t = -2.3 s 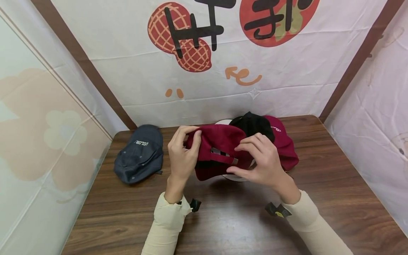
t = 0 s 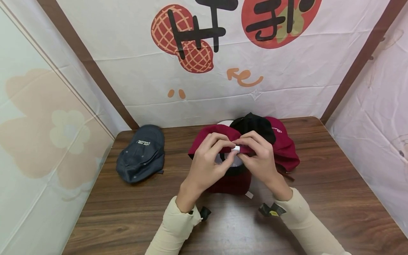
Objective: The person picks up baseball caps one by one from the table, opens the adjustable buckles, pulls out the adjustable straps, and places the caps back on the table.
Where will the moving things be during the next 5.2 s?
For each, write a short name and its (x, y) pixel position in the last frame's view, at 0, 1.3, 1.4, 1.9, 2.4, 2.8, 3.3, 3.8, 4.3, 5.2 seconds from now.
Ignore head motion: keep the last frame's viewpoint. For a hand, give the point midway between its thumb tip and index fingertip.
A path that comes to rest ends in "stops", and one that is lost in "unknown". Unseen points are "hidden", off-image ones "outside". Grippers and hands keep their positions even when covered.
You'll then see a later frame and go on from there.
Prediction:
maroon COLORADO baseball cap: (222, 157) (227, 184) stops
left hand: (226, 150) (220, 149) (220, 149) (214, 146) (218, 149) (217, 149) (218, 150) (215, 150) (213, 150) (207, 148)

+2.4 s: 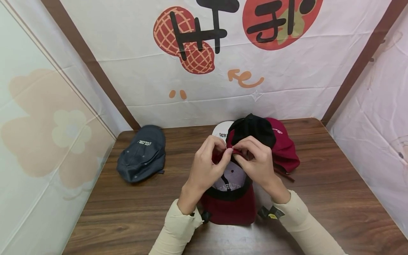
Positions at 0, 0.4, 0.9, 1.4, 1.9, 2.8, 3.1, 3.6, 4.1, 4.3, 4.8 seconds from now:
left hand: (219, 149) (218, 149) (218, 150) (216, 150) (214, 150) (208, 148) (208, 148) (218, 146) (219, 147) (217, 147) (211, 145)

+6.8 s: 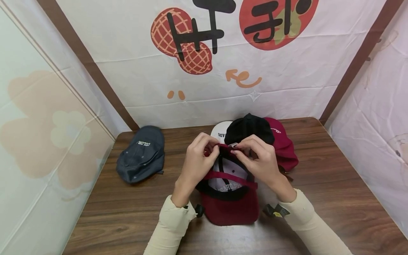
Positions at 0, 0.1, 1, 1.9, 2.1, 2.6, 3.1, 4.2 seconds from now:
maroon COLORADO baseball cap: (228, 183) (225, 183) (208, 171) (194, 163) (192, 155) (187, 147) (186, 132) (195, 142)
left hand: (210, 145) (207, 143) (183, 135) (169, 132) (167, 132) (165, 131) (172, 131) (194, 150)
right hand: (225, 150) (224, 150) (219, 160) (210, 161) (209, 157) (205, 147) (204, 134) (207, 137)

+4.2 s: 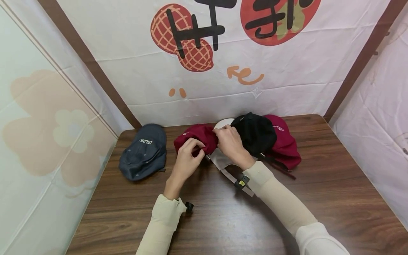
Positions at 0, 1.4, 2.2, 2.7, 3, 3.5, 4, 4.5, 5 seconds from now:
navy blue baseball cap: (143, 152) (143, 152) (143, 152) (143, 152) (147, 149) (145, 150) (146, 152) (153, 161) (157, 172)
left hand: (195, 148) (192, 159) (169, 157) (146, 158) (137, 160) (133, 164) (128, 169) (133, 163) (137, 158)
right hand: (208, 135) (200, 148) (205, 156) (197, 162) (185, 167) (172, 171) (172, 173) (173, 170) (167, 164)

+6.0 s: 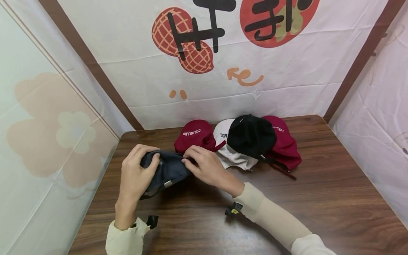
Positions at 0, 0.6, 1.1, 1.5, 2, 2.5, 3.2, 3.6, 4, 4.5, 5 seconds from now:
navy blue baseball cap: (166, 171) (182, 167) (193, 163) (212, 158) (217, 149) (215, 149) (221, 150) (231, 184) (232, 180) (233, 180) (233, 184)
left hand: (151, 152) (168, 146) (184, 141) (198, 144) (216, 164) (210, 156) (215, 148) stops
right hand: (175, 160) (194, 154) (208, 152) (221, 146) (229, 141) (231, 136) (222, 146) (225, 145) (224, 144) (225, 144) (219, 147)

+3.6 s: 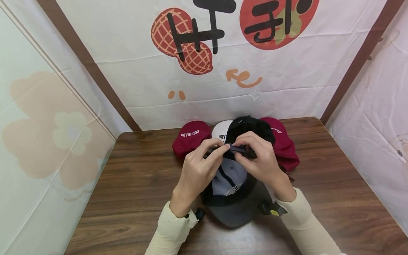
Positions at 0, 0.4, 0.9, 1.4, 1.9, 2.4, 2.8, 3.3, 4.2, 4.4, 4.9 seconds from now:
left hand: (217, 150) (216, 148) (217, 147) (217, 149) (213, 149) (212, 150) (211, 150) (210, 150) (207, 145) (207, 145) (212, 148)
right hand: (225, 146) (224, 145) (224, 145) (219, 148) (216, 150) (216, 151) (216, 151) (217, 152) (221, 149) (219, 149) (217, 149)

